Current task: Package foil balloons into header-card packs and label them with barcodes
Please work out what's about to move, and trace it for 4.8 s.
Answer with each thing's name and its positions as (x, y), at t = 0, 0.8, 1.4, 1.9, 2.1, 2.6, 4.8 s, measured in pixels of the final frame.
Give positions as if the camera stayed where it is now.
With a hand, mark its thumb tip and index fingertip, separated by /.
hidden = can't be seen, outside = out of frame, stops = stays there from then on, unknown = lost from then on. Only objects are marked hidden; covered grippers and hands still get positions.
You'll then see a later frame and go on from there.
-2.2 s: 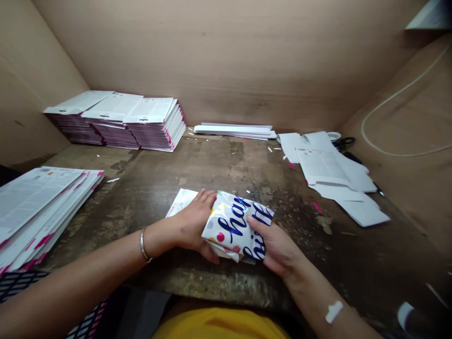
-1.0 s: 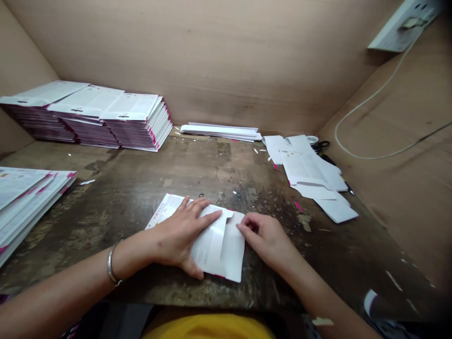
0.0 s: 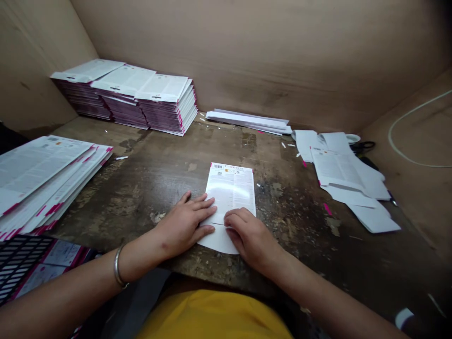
right hand: (231, 227)/(224, 229) (229, 234)/(222, 240) (216, 220)/(211, 220) (246, 214)/(243, 219) (221, 219)/(219, 223) (246, 212)/(247, 218) (299, 263)/(288, 234)

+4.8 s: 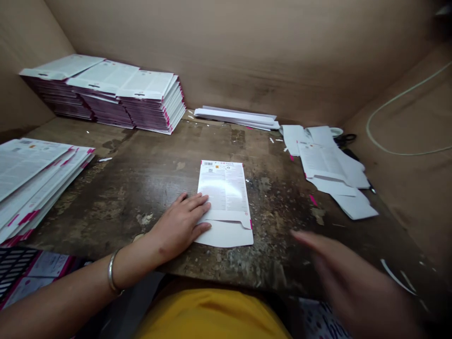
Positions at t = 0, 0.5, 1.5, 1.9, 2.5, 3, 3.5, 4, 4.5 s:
white printed card pack: (223, 201) (222, 199) (221, 190) (219, 194) (220, 191) (221, 193) (222, 193) (225, 190) (228, 189)
left hand: (208, 224)/(210, 206) (210, 240)/(209, 203) (213, 223)/(213, 225) (211, 233)/(216, 228) (218, 225)/(214, 230) (209, 216)/(198, 181) (207, 216)/(200, 183) (227, 219)/(218, 199) (237, 221)/(228, 206)
right hand: (285, 255)/(274, 227) (247, 213)/(251, 198) (239, 221)/(233, 225) (242, 228)/(232, 220) (236, 222)/(235, 229) (237, 220)/(243, 214) (254, 216)/(245, 211) (257, 207)/(253, 207) (247, 226)/(241, 214)

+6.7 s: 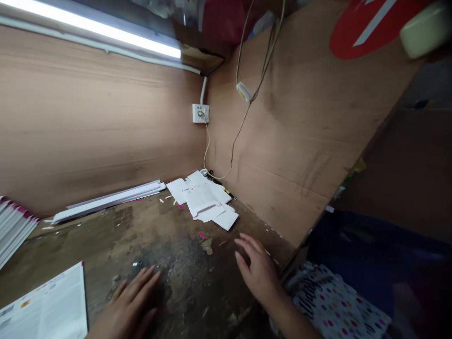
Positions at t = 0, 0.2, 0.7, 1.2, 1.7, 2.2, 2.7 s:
white printed card pack with open flap: (202, 201) (202, 201) (205, 195) (162, 212) (143, 225) stops
long strip of barcode labels: (177, 190) (177, 190) (177, 190) (177, 190) (180, 190) (181, 190) (175, 160)
left hand: (144, 307)/(160, 275) (181, 266)/(190, 244) (206, 209)/(188, 193) (153, 217)/(151, 212) (182, 205)/(183, 197) (185, 201)/(183, 198) (175, 149)/(174, 149)
right hand: (240, 253)/(235, 243) (237, 235)/(235, 224) (222, 219)/(226, 207) (227, 215)/(227, 208) (223, 205)/(220, 206) unknown

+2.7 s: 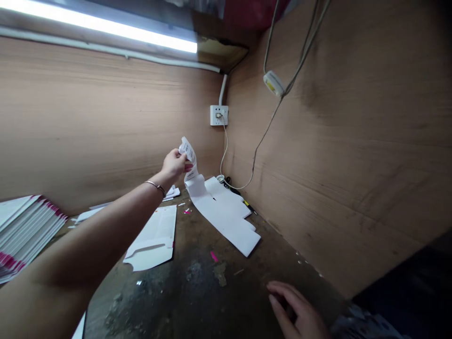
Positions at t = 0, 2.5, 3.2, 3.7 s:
long strip of barcode labels: (189, 165) (273, 292) outside outside
white barcode sticker: hidden outside (355, 248) (318, 295)
white barcode sticker: hidden hidden (332, 264) (305, 320)
white barcode sticker: hidden hidden (323, 290) outside
white barcode sticker: hidden hidden (315, 319) outside
left hand: (188, 154)/(188, 154) (213, 222)/(213, 216) (310, 302)/(289, 268) (306, 322)/(293, 323)
right hand: (269, 293)/(263, 281) (440, 271)/(426, 269) (334, 330)/(304, 303) (345, 313)/(322, 282)

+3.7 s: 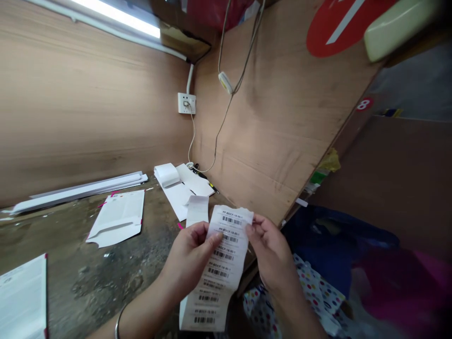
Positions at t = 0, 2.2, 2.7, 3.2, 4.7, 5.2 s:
long strip of barcode labels: (210, 264) hidden hidden (209, 245) hidden hidden
white barcode sticker: (232, 218) (354, 97) (343, 101) (350, 103) stops
white barcode sticker: (228, 236) hidden hidden (224, 237) (326, 125) (329, 120)
right hand: (247, 226)/(242, 218) (379, 104)/(356, 100) (348, 111)/(335, 109) (229, 244)/(237, 233) (332, 149)/(320, 142) (329, 136)/(316, 135)

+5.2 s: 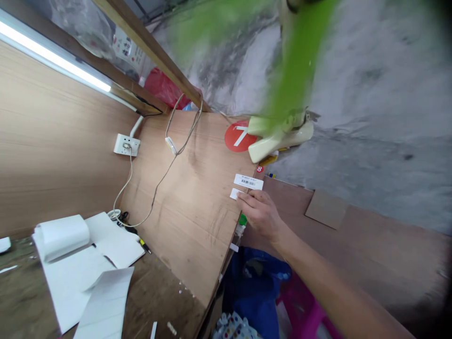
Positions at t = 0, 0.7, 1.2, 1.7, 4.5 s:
white barcode sticker: hidden outside outside outside (241, 216)
right hand: (241, 201)/(234, 199) outside/(164, 316) outside outside outside/(170, 308)

